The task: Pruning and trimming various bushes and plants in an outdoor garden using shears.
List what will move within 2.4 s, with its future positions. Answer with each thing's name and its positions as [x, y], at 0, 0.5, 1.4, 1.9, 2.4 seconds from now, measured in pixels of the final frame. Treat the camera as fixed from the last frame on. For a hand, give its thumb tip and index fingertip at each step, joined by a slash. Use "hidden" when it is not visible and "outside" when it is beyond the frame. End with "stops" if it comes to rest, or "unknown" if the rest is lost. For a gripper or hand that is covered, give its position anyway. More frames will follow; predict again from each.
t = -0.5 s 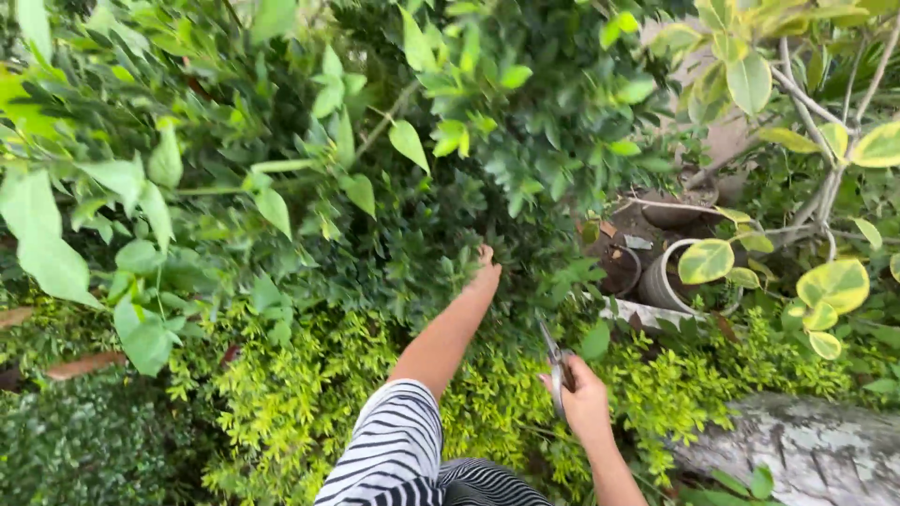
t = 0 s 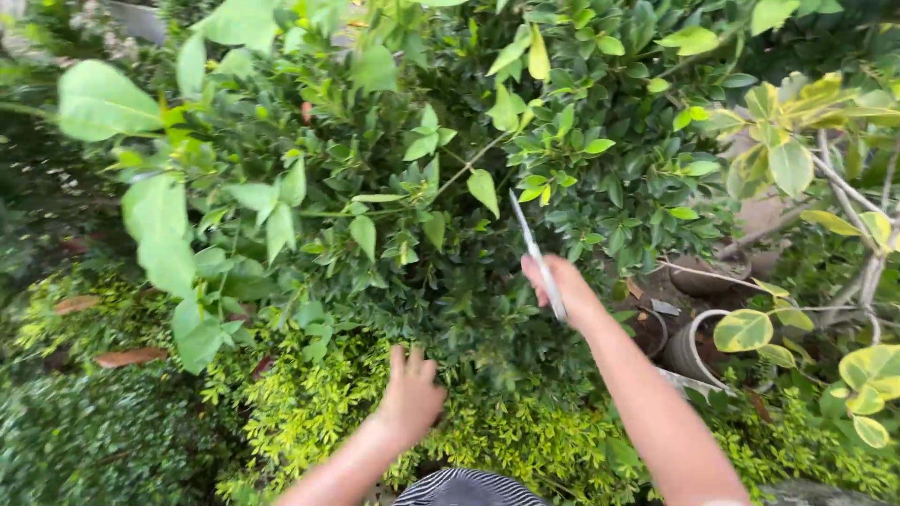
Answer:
metal garden shears: [537, 257] [480, 181] [518, 211] [453, 235] [471, 280]
vine stem with light green leaves: [433, 195] [357, 137] [333, 190] [373, 360] hidden
left hand: [440, 402]/[441, 381] [411, 126]/[415, 98] [387, 207]/[399, 186] [320, 407]/[334, 386] [243, 463]/[243, 444]
right hand: [526, 263]/[528, 276] [476, 190]/[470, 204] [501, 183]/[500, 199] [436, 253]/[451, 262] [457, 296]/[472, 310]

